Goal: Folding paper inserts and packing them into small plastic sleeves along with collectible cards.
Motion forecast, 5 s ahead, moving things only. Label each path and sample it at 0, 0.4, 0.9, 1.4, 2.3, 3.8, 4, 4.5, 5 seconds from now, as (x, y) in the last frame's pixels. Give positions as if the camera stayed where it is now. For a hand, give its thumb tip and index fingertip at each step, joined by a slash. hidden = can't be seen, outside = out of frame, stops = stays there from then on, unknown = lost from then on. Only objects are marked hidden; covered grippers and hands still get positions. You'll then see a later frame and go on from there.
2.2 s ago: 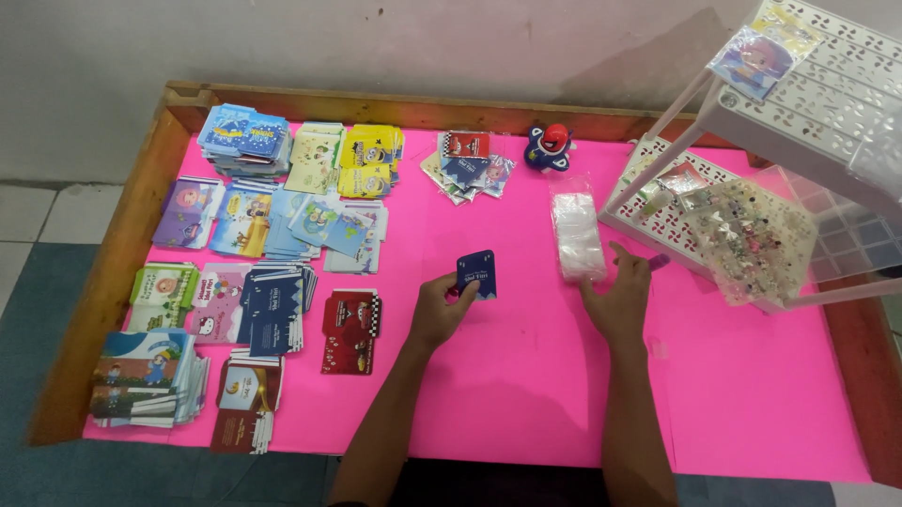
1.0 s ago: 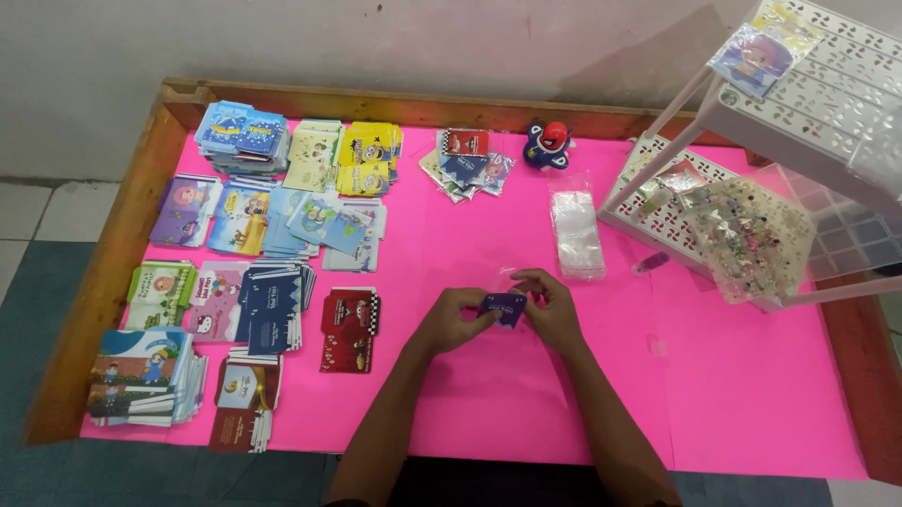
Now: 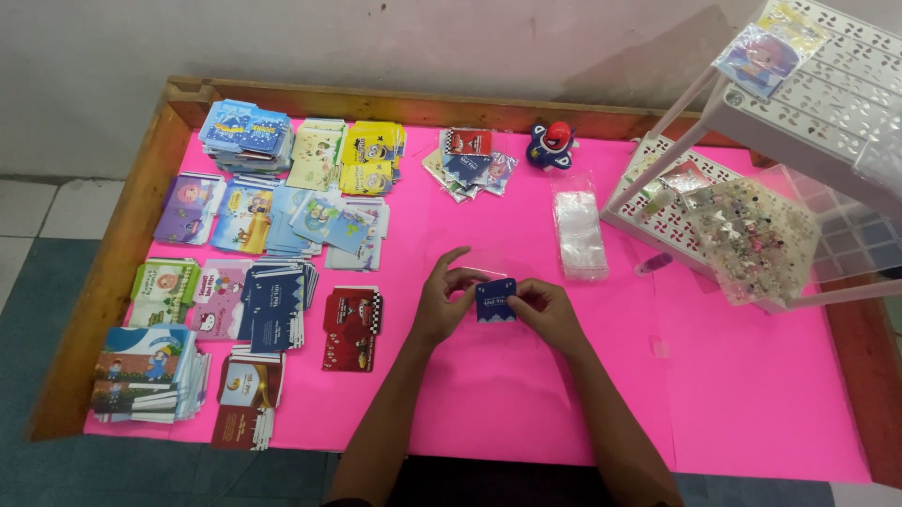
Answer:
dark blue paper envelope: (495, 300) (491, 317) (500, 308) (500, 319) (527, 275) (505, 295) (499, 309) (493, 317) (500, 277)
clear plastic sleeve: (483, 272) (485, 272) (479, 290) (496, 285) (515, 303) (512, 309) (501, 310) (492, 315) (494, 279)
left hand: (478, 290)/(468, 248) (465, 273)/(470, 255) (466, 275)/(468, 271) (491, 287)/(473, 270) (503, 304)/(505, 294) (495, 298)/(500, 297) (496, 297)/(502, 294) (492, 294)/(495, 287) (466, 267)/(478, 258)
right hand: (506, 304)/(508, 304) (502, 318)/(506, 317) (509, 309)/(514, 308) (509, 315)/(515, 320) (538, 279)/(533, 276) (518, 288)/(521, 271) (503, 301)/(509, 285) (501, 298)/(503, 281) (512, 284)/(516, 288)

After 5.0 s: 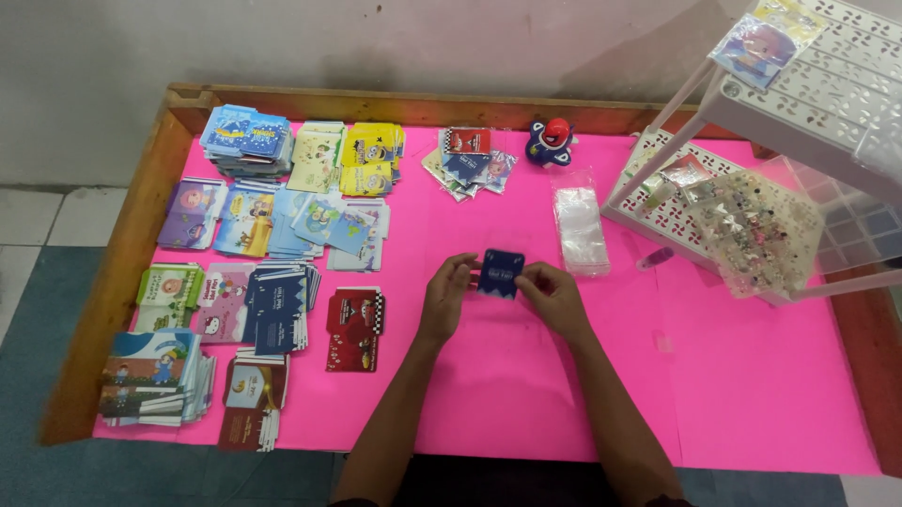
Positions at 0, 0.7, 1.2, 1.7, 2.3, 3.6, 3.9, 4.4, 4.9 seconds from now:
dark blue paper envelope: (500, 273) (480, 159) (474, 153) stops
clear plastic sleeve: (495, 275) (482, 155) (476, 150) stops
yellow Minions paper envelope: (371, 161) (371, 161) (371, 161) (371, 161) (371, 161) (404, 187) (483, 296) (499, 273) (504, 277)
left hand: (466, 264)/(478, 255) (491, 285)/(493, 279) (490, 287)/(494, 281) (491, 291)/(495, 286) (458, 267)/(461, 260) (397, 180)/(402, 177) (477, 263)/(494, 249) (510, 308)/(495, 277) (502, 320)/(502, 310)
right hand: (513, 281)/(516, 284) (495, 166)/(495, 168) (500, 183)/(502, 170) (506, 284)/(494, 278) (505, 287)/(495, 281) (506, 294)/(495, 285) (524, 284)/(527, 249) (521, 293)/(527, 265) (516, 307)/(524, 293)

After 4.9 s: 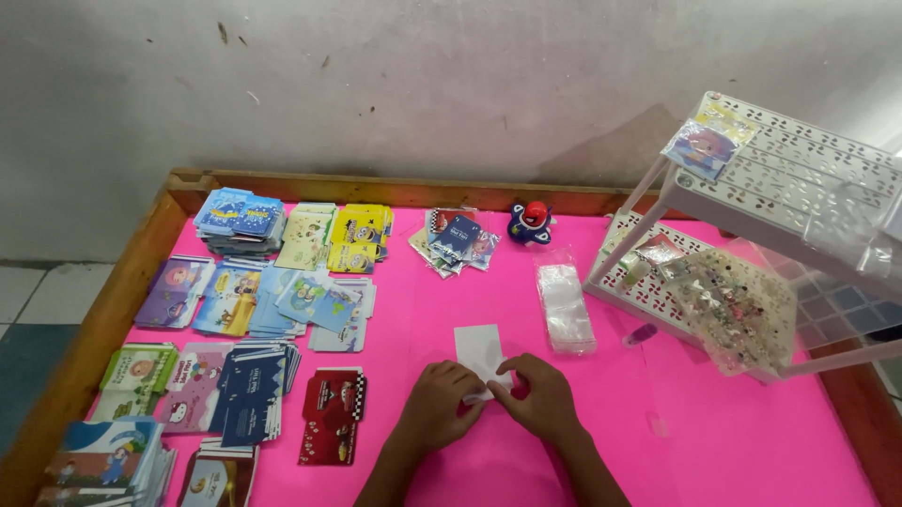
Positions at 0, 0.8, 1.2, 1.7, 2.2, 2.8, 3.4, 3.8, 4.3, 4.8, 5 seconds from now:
left hand: (480, 404)/(480, 394) (478, 396)/(480, 391) (474, 393)/(477, 390) (469, 393)/(471, 388) (466, 396)/(467, 392) (459, 391)/(462, 380) (463, 385)/(469, 383) (464, 395)/(462, 383) (467, 397)/(460, 396) (467, 396)/(460, 396) (469, 394)/(463, 377)
right hand: (494, 389)/(502, 374) (493, 397)/(494, 394) (491, 393)/(491, 389) (486, 393)/(484, 387) (484, 395)/(485, 384) (512, 382)/(495, 367) (500, 385)/(487, 365) (488, 384)/(486, 380) (484, 399)/(486, 395) (479, 395)/(480, 389) (481, 396)/(481, 388)

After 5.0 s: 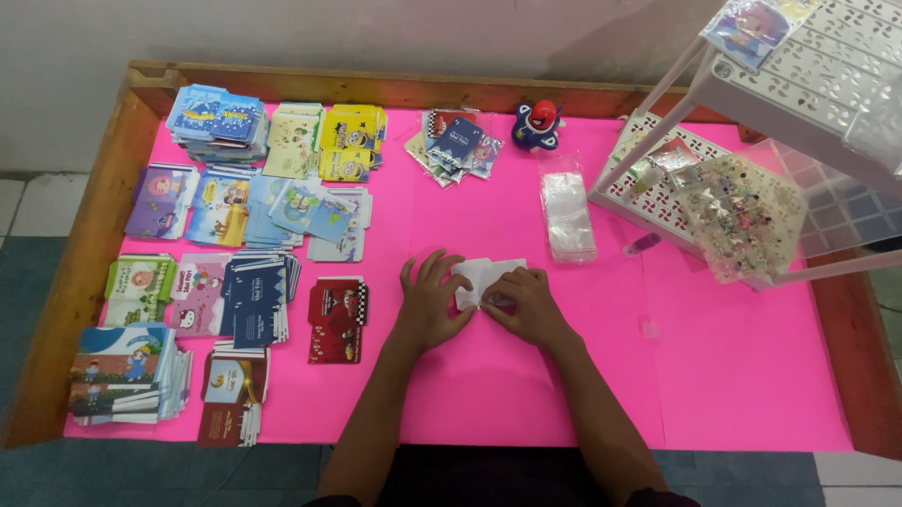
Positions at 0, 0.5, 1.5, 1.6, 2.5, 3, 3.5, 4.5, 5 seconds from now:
right hand: (485, 308)/(486, 301) (501, 309)/(496, 303) (480, 305)/(483, 297) (479, 305)/(482, 296) (507, 274)/(498, 255) (476, 308)/(474, 278) (478, 294)/(470, 278) (493, 294)/(488, 282) (494, 298)/(497, 294)

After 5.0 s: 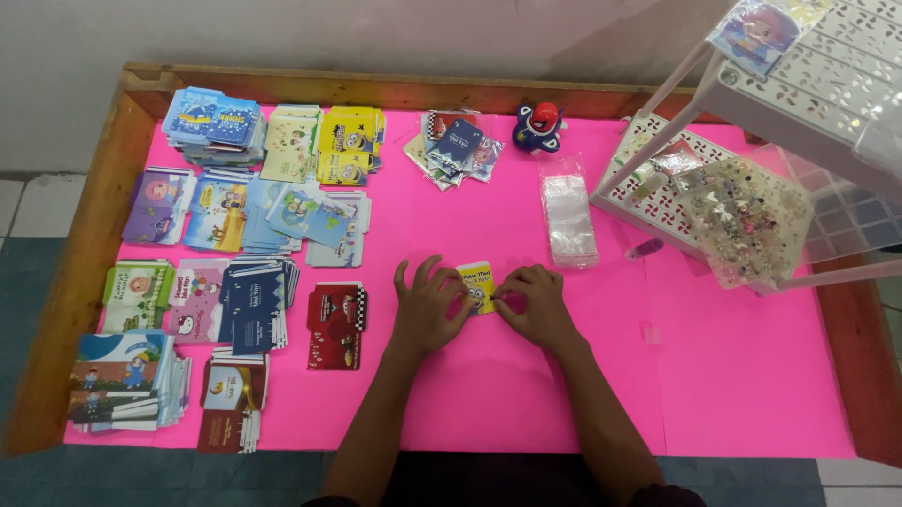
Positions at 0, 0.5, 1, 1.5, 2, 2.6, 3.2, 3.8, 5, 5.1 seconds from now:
purple glue stick: (645, 249) (645, 249) (645, 249) (645, 249) (645, 249) (645, 249) (649, 256) (518, 276) (505, 299) (515, 294)
left hand: (470, 302)/(463, 295) (475, 296)/(487, 276) (464, 311)/(468, 285) (470, 301)/(460, 285) (468, 298)/(469, 279) (469, 289)/(470, 283) (467, 278)/(463, 270) (461, 269)/(456, 264) stops
right hand: (495, 304)/(498, 299) (498, 306)/(498, 300) (505, 303)/(498, 297) (493, 304)/(488, 297) (491, 290)/(486, 285) (580, 245)/(580, 233) (632, 258)/(646, 254) (507, 280)/(516, 266) (493, 308)/(504, 294) (504, 301)/(516, 288)

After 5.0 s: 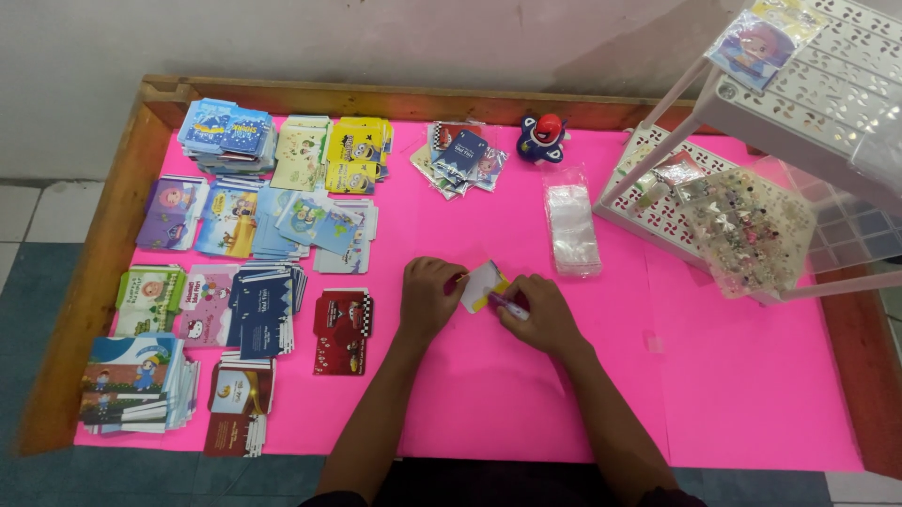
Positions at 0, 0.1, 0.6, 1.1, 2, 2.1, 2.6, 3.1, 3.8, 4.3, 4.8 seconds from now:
purple glue stick: (509, 306) (519, 300) (505, 311) (523, 294) (519, 293) (530, 293) (640, 251) (647, 263) (637, 265) stops
left hand: (466, 278)/(464, 273) (464, 278)/(463, 272) (464, 278)/(462, 273) (465, 280)/(466, 275) (463, 281)/(465, 276) (461, 282)/(466, 273) (478, 303)/(485, 291) (484, 303)/(482, 298) (485, 305)/(486, 294) (482, 305)/(482, 289) (471, 310)/(471, 307)
right hand: (497, 314)/(509, 301) (508, 307)/(521, 295) (494, 322)/(504, 306) (511, 300)/(520, 287) (508, 300)/(518, 287) (518, 298)/(521, 280) (634, 262)/(639, 244) (628, 271)/(645, 256) (622, 273)/(631, 259) (494, 306)/(487, 282) (496, 312)/(492, 280)

